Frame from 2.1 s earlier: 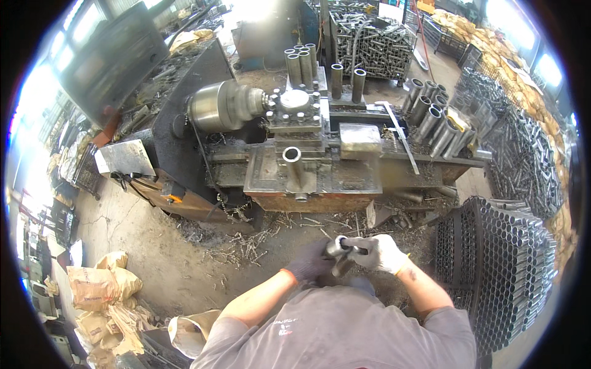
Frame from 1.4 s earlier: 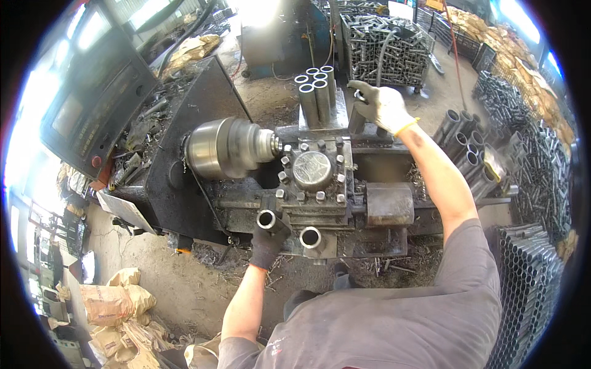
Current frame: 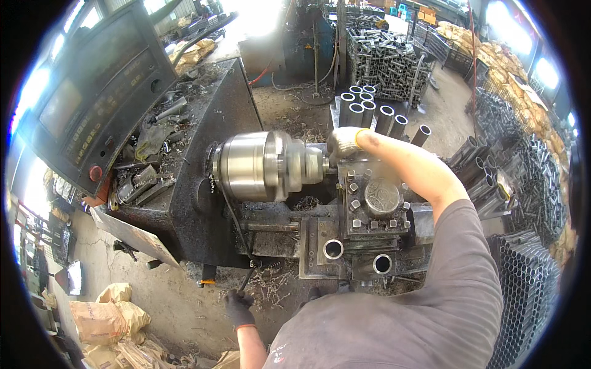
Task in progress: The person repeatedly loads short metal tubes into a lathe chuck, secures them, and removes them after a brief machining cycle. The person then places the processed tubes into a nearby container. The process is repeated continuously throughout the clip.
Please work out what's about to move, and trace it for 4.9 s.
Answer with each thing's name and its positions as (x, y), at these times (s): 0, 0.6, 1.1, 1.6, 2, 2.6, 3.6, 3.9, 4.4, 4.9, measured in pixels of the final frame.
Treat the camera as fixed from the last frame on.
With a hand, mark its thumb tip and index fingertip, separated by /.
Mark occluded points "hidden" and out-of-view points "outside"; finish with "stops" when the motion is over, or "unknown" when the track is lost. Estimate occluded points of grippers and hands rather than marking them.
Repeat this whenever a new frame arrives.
short steel tube: (333, 249) (333, 249) (333, 252) (331, 186) (353, 148) (311, 155) (330, 170) (330, 170) hidden hidden
short steel tube: (328, 162) (336, 167) (366, 155) hidden hidden hidden (459, 179) (383, 313) (318, 353) outside
left hand: (228, 289)/(232, 290) (274, 275)/(274, 272) (341, 261)/(330, 237) (323, 213)/(312, 195) (227, 272)/(232, 273) (192, 288)/(202, 293) (150, 166)/(133, 153) (354, 322)/(347, 286) outside outside
right hand: (333, 160)/(336, 154) (355, 171)/(353, 169) (385, 164)/(382, 150) (348, 166)/(342, 163) (374, 162)/(376, 150) (327, 171)/(316, 151) (454, 180)/(453, 167) (374, 326)/(364, 313) (322, 357)/(307, 349) outside

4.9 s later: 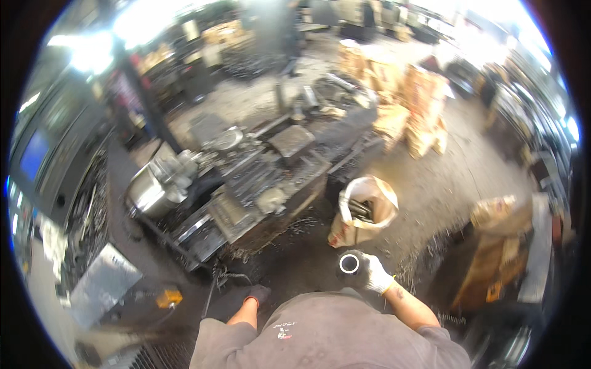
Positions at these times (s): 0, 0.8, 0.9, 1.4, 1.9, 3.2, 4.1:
short steel tube: (350, 266) (265, 186) (265, 186) (265, 186) (265, 186) (265, 186) (213, 152)
short steel tube: hidden (194, 153) (194, 153) (203, 165) (219, 166) (259, 99) hidden
left hand: (269, 295)/(266, 292) (186, 323)/(186, 330) (181, 319)/(180, 325) (212, 316)/(215, 315) (279, 329)/(280, 333) (269, 323)/(265, 323) (266, 317)/(265, 318)
right hand: (341, 277)/(344, 256) (278, 181)/(269, 175) (271, 162)/(265, 159) (206, 162)/(210, 163) (247, 141)/(245, 143) (262, 116)/(261, 106) (231, 143)/(219, 136)

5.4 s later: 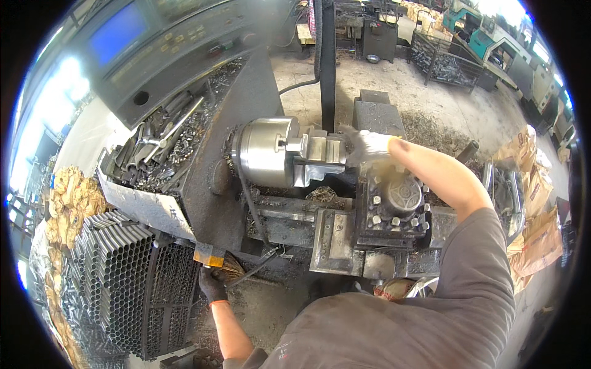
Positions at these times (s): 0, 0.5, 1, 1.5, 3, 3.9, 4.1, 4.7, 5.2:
left hand: (205, 267)/(212, 267) (225, 136)/(206, 112) (281, 167)/(268, 150) outside outside outside outside outside outside
right hand: (350, 159)/(341, 128) (414, 239)/(408, 226) (383, 272)/(376, 261) (263, 326)/(255, 323) (234, 354)/(233, 353) unknown

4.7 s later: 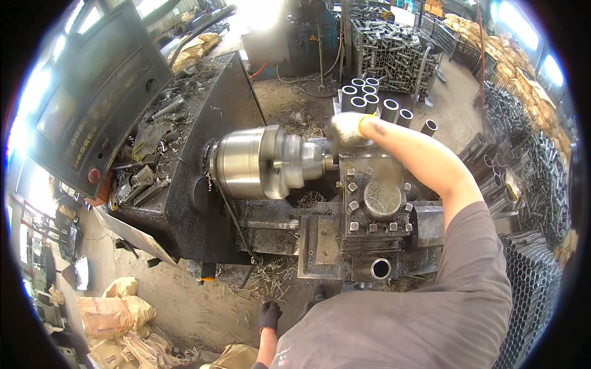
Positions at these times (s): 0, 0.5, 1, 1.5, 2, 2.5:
short steel tube: (328, 160) (345, 163) (369, 154) (378, 163) hidden hidden
short steel tube: (379, 269) (379, 269) (379, 269) (358, 273) (357, 148) (345, 166)
left hand: (274, 304)/(276, 303) (281, 323)/(277, 320) (345, 288)/(338, 262) (388, 263)/(382, 242) (278, 256)/(278, 254) (191, 287)/(204, 290)
right hand: (334, 148)/(337, 142) (376, 166)/(372, 164) (405, 163)/(404, 151) (385, 226)/(379, 204) (387, 156)/(391, 146) (366, 174)/(373, 168)

